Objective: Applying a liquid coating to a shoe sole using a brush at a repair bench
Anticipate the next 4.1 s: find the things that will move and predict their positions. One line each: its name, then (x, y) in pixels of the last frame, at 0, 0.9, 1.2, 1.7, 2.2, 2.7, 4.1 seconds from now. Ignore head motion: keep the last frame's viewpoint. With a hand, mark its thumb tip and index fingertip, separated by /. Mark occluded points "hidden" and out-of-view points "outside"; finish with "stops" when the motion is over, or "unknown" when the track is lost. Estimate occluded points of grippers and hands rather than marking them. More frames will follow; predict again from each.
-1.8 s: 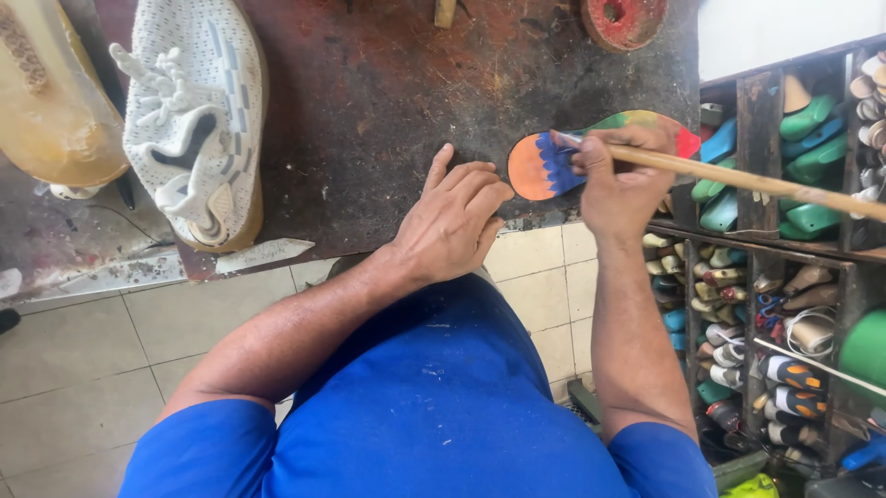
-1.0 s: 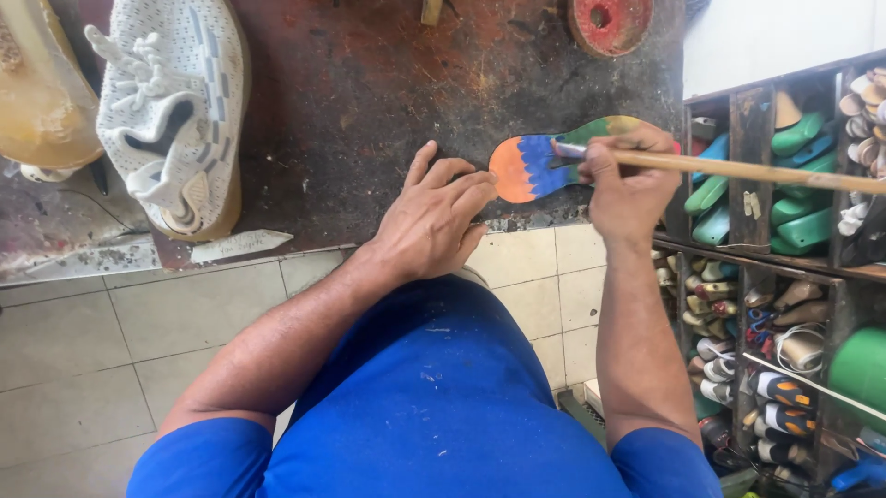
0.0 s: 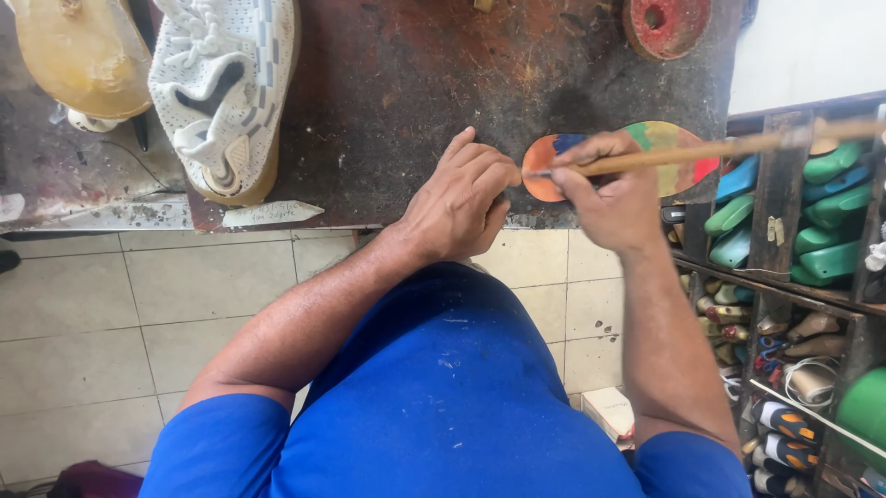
long wooden-handled paintbrush: (706, 151) (711, 155) (737, 171) (768, 216) (735, 254) (754, 218) (846, 96)
round red pot: (666, 21) (666, 21) (666, 21) (666, 21) (666, 21) (666, 21) (698, 22)
left hand: (504, 205)/(517, 183) (499, 203)/(514, 186) (499, 204)/(514, 187) (503, 217)/(521, 190) (506, 217)/(523, 190) (505, 217)/(522, 189) (633, 81)/outside
right hand: (559, 161)/(584, 153) (558, 149)/(581, 145) (570, 158)/(594, 155) (620, 141)/(638, 151) (635, 156)/(645, 174) (610, 151)/(629, 161) (713, 42)/(729, 28)

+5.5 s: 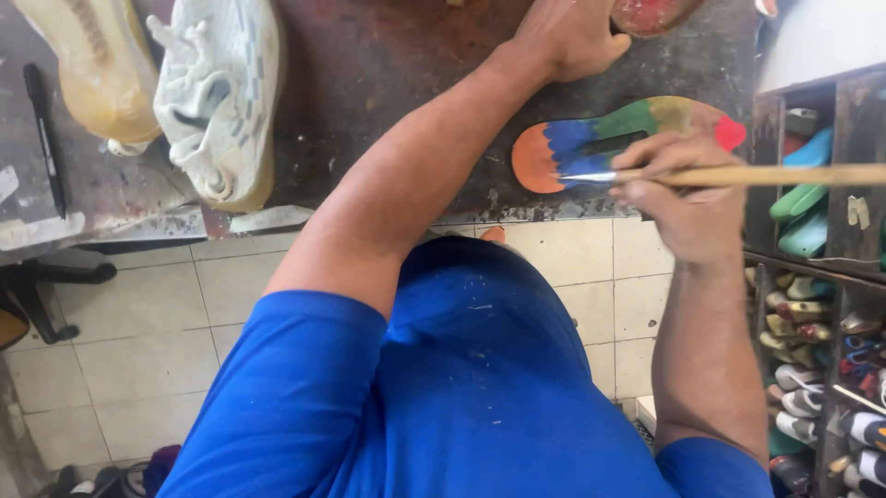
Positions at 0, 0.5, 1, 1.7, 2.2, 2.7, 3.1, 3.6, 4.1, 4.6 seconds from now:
long wooden-handled paintbrush: (748, 176) (725, 220) (702, 250) (735, 242) (671, 289) (696, 198) (725, 146) outside outside outside
round red pot: (653, 10) outside stops
left hand: (619, 38)/(596, 26) (577, 30)/(577, 36) (484, 149)/(518, 111) (511, 172)/(525, 123) (498, 158)/(523, 127) (485, 150)/(517, 111) (488, 143)/(501, 96) (434, 164)/(427, 115) (388, 186)/(384, 154) (404, 188)/(396, 156)
right hand: (629, 179)/(642, 174) (594, 194)/(582, 200) (573, 194)/(570, 195) (620, 192)/(625, 198) (549, 210)/(550, 220) (548, 147)/(555, 150) (570, 173)/(591, 160) (444, 92)/(470, 20) outside outside

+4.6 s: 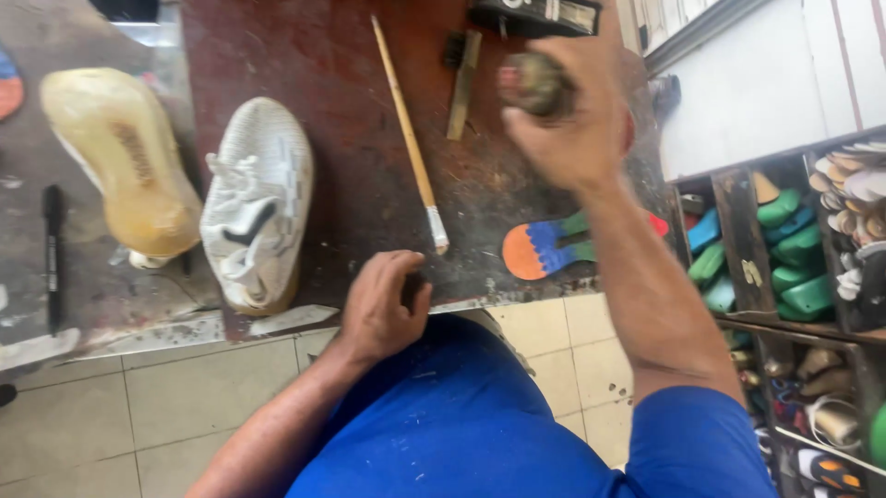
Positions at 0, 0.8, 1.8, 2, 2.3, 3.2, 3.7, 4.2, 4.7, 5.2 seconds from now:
long wooden-handled paintbrush: (408, 136) (408, 136) (408, 136) (408, 136) (408, 136) (409, 136) (647, 161) (748, 104) (733, 76) (752, 134)
grimy bottle with red nozzle: (537, 83) (646, 120) (677, 127) (659, 145) (601, 111) (352, 60) stops
round red pot: (627, 131) (627, 131) (627, 131) (627, 131) (627, 131) (627, 131) (627, 131) (627, 131) (608, 124) (600, 152)
left hand: (424, 284)/(419, 258) (421, 269)/(405, 241) (423, 277)/(414, 250) (424, 278)/(414, 251) (425, 279)/(417, 250) (422, 279)/(411, 248) (425, 276)/(414, 246) (487, 253)/(483, 216) (592, 165)/(587, 101) (587, 176)/(571, 87)
right hand: (518, 105)/(536, 50) (674, 144)/(655, 106) (665, 158)/(679, 118) (657, 166)/(662, 136) (570, 140)/(592, 98) (397, 179)/(413, 133) (618, 172)/(662, 133) (667, 125)/(692, 106) (641, 106)/(655, 104) (702, 105)/(701, 115)

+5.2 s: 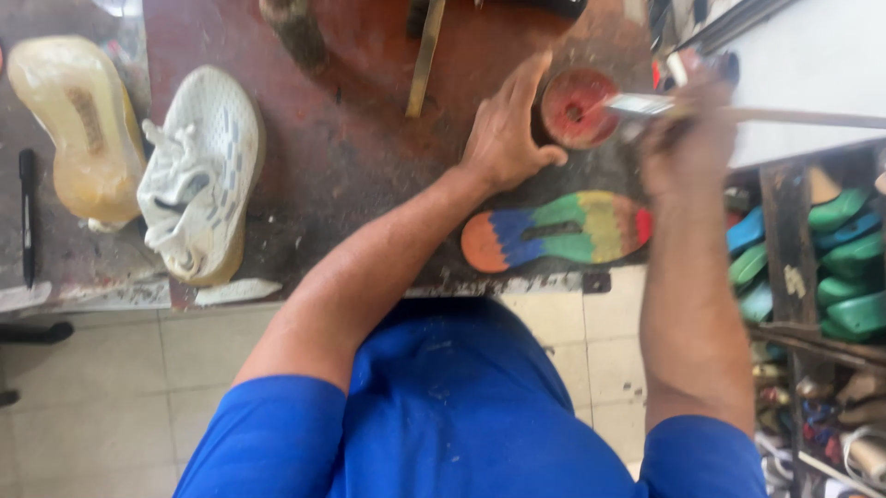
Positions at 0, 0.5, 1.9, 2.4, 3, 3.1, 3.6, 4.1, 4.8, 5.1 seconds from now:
long wooden-handled paintbrush: (761, 116) (670, 293) (632, 318) (597, 290) (649, 301) (624, 327) (596, 331) (578, 285) (587, 273) (627, 237)
left hand: (565, 157)/(546, 54) (453, 219)/(474, 167) (447, 239)/(480, 192) (437, 231)/(473, 195) (446, 239)/(475, 201) (446, 237)/(475, 200) (447, 237)/(478, 200) (446, 230)/(475, 197) (429, 224)/(470, 191) (450, 227)/(474, 195)
right hand: (703, 78)/(700, 91) (580, 258)/(599, 254) (536, 261)/(545, 270) (482, 260)/(492, 267) (555, 254)/(560, 258) (523, 271)/(527, 276) (495, 273)/(500, 283) (497, 232)/(503, 241) (488, 255)/(497, 260) (535, 241)/(544, 244)

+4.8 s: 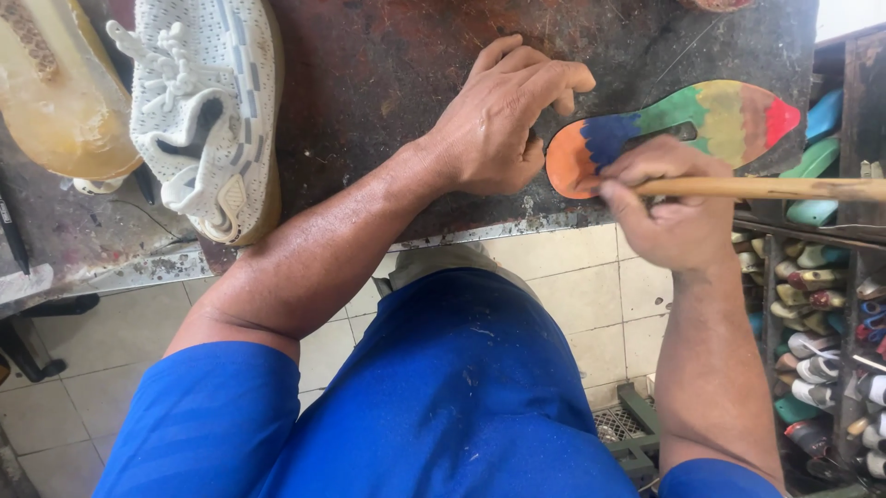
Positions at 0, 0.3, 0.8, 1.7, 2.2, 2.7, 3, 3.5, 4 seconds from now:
long wooden-handled paintbrush: (755, 187) (817, 129) outside outside outside (846, 221) (860, 233) (875, 263) (880, 216)
left hand: (515, 145)/(583, 89) (545, 146)/(588, 94) (531, 146)/(580, 95) (543, 144)/(582, 98) (549, 160)/(585, 107) (546, 162)/(584, 105) (548, 168)/(587, 104) stops
right hand: (599, 178)/(615, 183) (662, 152)/(680, 154) outside outside (754, 151)/(781, 157) (698, 160)/(715, 169) (726, 161)/(751, 164) (728, 179)/(748, 187) (720, 159)/(742, 165)

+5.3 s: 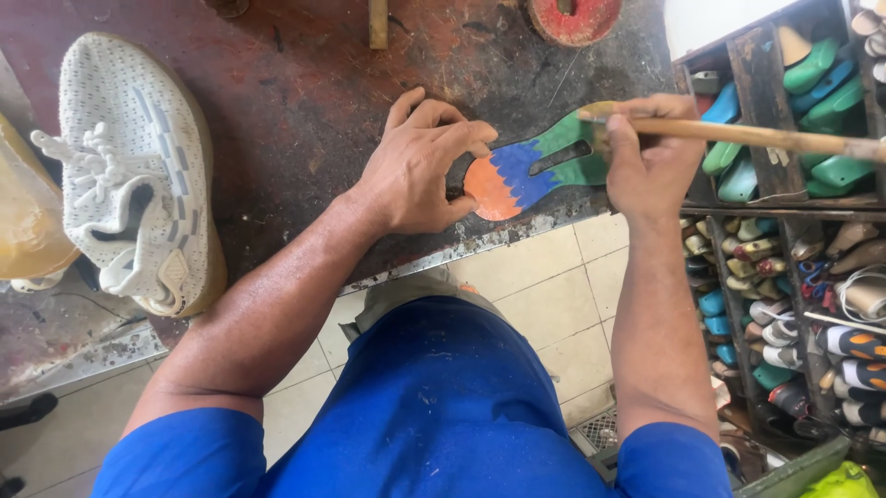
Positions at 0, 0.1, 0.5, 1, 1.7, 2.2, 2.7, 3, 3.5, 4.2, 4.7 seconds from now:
long wooden-handled paintbrush: (741, 134) (735, 153) (744, 110) (693, 149) (754, 223) (692, 273) (689, 250) (694, 204) (645, 177) (785, 34) outside
round red pot: (574, 12) (574, 12) (574, 12) (574, 12) (574, 12) (574, 12) (574, 12) (574, 12) (574, 12) (574, 12) outside
left hand: (468, 196)/(493, 135) (467, 196)/(493, 136) (466, 196)/(492, 135) (463, 201)/(493, 136) (472, 223)/(496, 143) (474, 220)/(495, 145) (468, 214)/(494, 141) (474, 214)/(493, 142) (434, 162)/(458, 118) (445, 143)/(461, 100) (579, 54)/outside
right hand: (607, 116)/(615, 120) (600, 125)/(614, 127) (624, 103)/(638, 106) (543, 146)/(561, 151) (631, 180)/(648, 183) (557, 211)/(564, 213) (547, 213)/(556, 217) (540, 164)/(550, 168) (488, 179)/(500, 183) (656, 19)/(661, 7) outside

